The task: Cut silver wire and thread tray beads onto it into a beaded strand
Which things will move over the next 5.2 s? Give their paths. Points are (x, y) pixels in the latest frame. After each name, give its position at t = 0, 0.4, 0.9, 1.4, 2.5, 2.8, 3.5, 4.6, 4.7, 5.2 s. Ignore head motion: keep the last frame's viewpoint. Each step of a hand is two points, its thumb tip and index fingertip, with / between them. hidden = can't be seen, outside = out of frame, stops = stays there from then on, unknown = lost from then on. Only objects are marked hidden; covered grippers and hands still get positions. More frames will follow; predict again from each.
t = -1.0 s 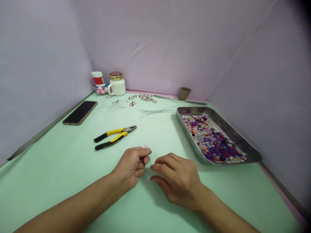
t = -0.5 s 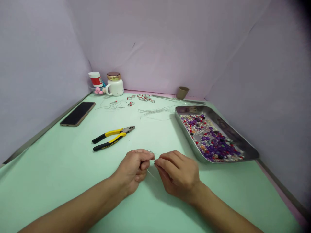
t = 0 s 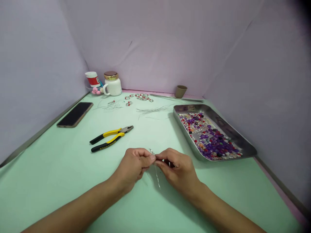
beaded silver wire strand: (154, 159) (156, 157) (155, 155) (154, 151) (156, 164) (159, 161) (163, 164) (156, 153) (158, 155) (161, 160)
left hand: (156, 157)/(153, 163) (157, 161)/(157, 163) (156, 155)/(156, 163) (159, 152)/(153, 160) (149, 169)/(149, 177) (155, 165)/(156, 173) (161, 168)/(156, 178) (158, 154)/(155, 157) (160, 155)/(155, 160) (162, 160)/(159, 167)
right hand: (158, 160)/(156, 160) (159, 160)/(159, 164) (162, 163)/(161, 169) (159, 167)/(155, 171) (161, 162)/(159, 166) (160, 158)/(161, 165) (161, 156)/(163, 163) (162, 166)/(160, 165) (162, 159)/(161, 152) (160, 154)/(163, 156)

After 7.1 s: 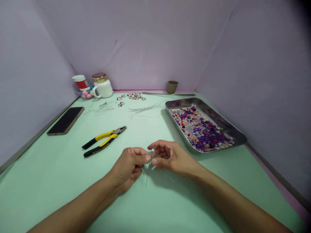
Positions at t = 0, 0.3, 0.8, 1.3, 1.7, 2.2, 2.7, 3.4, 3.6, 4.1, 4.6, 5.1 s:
beaded silver wire strand: (150, 157) (152, 158) (152, 161) (150, 154) (150, 153) (146, 146) (148, 150) (153, 156) (153, 156) (151, 154) (153, 155) (150, 155)
left hand: (151, 156)/(147, 159) (153, 162)/(143, 163) (155, 165)/(152, 168) (152, 158)/(148, 162) (151, 157)/(147, 159) (148, 151)/(145, 152) (151, 151)/(144, 161) (155, 160)/(148, 167) (154, 159)/(148, 167) (152, 158)/(149, 164) (155, 162)/(147, 166) (153, 159)/(148, 167)
right hand: (150, 165)/(149, 149) (151, 152)/(152, 159) (152, 155)/(154, 163) (149, 161)/(150, 155) (149, 160)/(156, 156) (144, 164)/(150, 162) (140, 179)/(146, 174) (149, 169)/(148, 156) (151, 167)/(148, 155) (153, 164)/(152, 153) (154, 167)/(154, 159) (148, 165)/(152, 155)

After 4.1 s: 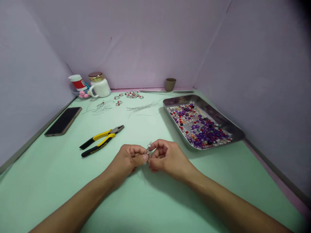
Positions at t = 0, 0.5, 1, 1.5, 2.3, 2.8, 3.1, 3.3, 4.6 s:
beaded silver wire strand: (148, 152) (151, 154) (147, 153) (148, 156) (152, 154) (149, 153) (150, 157) (152, 155) (159, 147)
left hand: (149, 156)/(146, 162) (152, 160)/(144, 165) (150, 158)/(145, 165) (150, 158)/(150, 165) (149, 179)/(153, 179) (150, 157)/(148, 153) (150, 163)/(149, 164) (148, 161)/(149, 162) (151, 165)/(154, 171)
right hand: (151, 162)/(149, 151) (151, 165)/(151, 157) (145, 163)/(149, 154) (143, 156)/(151, 154) (148, 150)/(154, 150) (147, 154)/(153, 152) (145, 155)/(153, 152) (149, 148)/(156, 147) (158, 138)/(162, 139)

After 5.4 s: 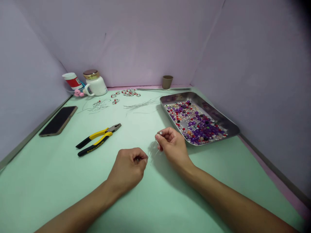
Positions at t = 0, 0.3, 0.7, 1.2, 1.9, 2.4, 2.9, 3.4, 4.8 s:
beaded silver wire strand: (157, 144) (158, 144) (155, 144) (150, 149) (147, 154) (147, 156) (148, 158) (149, 152) (143, 147)
left hand: (145, 162)/(148, 165) (151, 161)/(149, 166) (150, 166)/(146, 170) (131, 149)/(130, 154) (147, 157)/(144, 162) (146, 160)/(149, 166) (150, 164)/(149, 170) (148, 159)/(144, 164) (145, 152)/(144, 157)
right hand: (155, 134)/(160, 135) (157, 133)/(162, 135) (155, 136)/(159, 137) (147, 146)/(152, 145) (141, 151)/(149, 150) (142, 153)/(148, 152) (144, 149)/(149, 155) (148, 141)/(152, 150) (145, 152)/(146, 153)

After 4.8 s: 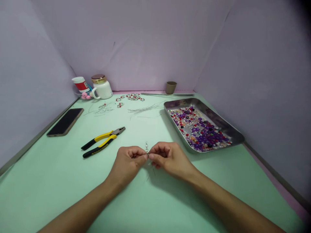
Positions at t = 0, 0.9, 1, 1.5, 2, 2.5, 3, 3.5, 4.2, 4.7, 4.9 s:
left hand: (149, 156)/(148, 162) (149, 158)/(150, 164) (149, 158)/(149, 165) (149, 159)/(147, 162) (148, 156)/(145, 163) (148, 152)/(147, 156) (149, 152)/(146, 156) (148, 152)/(144, 156) (150, 154)/(147, 158) (152, 156)/(149, 162) (151, 153)/(149, 160)
right hand: (149, 156)/(150, 158) (149, 159)/(150, 158) (150, 160)/(150, 159) (148, 158)/(148, 157) (147, 155)/(148, 155) (144, 158)/(149, 156) (146, 160)/(151, 163) (145, 163)/(148, 165) (148, 164)/(151, 162) (146, 154)/(151, 156) (149, 147)/(153, 155)

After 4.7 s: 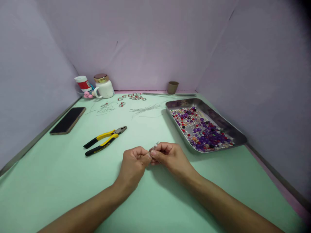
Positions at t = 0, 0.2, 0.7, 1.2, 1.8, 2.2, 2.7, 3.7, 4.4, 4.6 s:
left hand: (154, 155)/(150, 161) (152, 152)/(151, 159) (152, 155)/(153, 161) (153, 153)/(151, 156) (153, 152)/(150, 154) (149, 150)/(141, 152) (151, 151)/(147, 154) (154, 156)/(154, 161) (150, 150)/(146, 152) (153, 155)/(150, 158)
right hand: (148, 153)/(153, 156) (151, 146)/(154, 154) (151, 148)/(154, 154) (153, 153)/(152, 151) (151, 153)/(152, 150) (149, 155)/(148, 147) (151, 149)/(152, 149) (154, 143)/(156, 147) (151, 156)/(154, 156) (153, 148)/(154, 145)

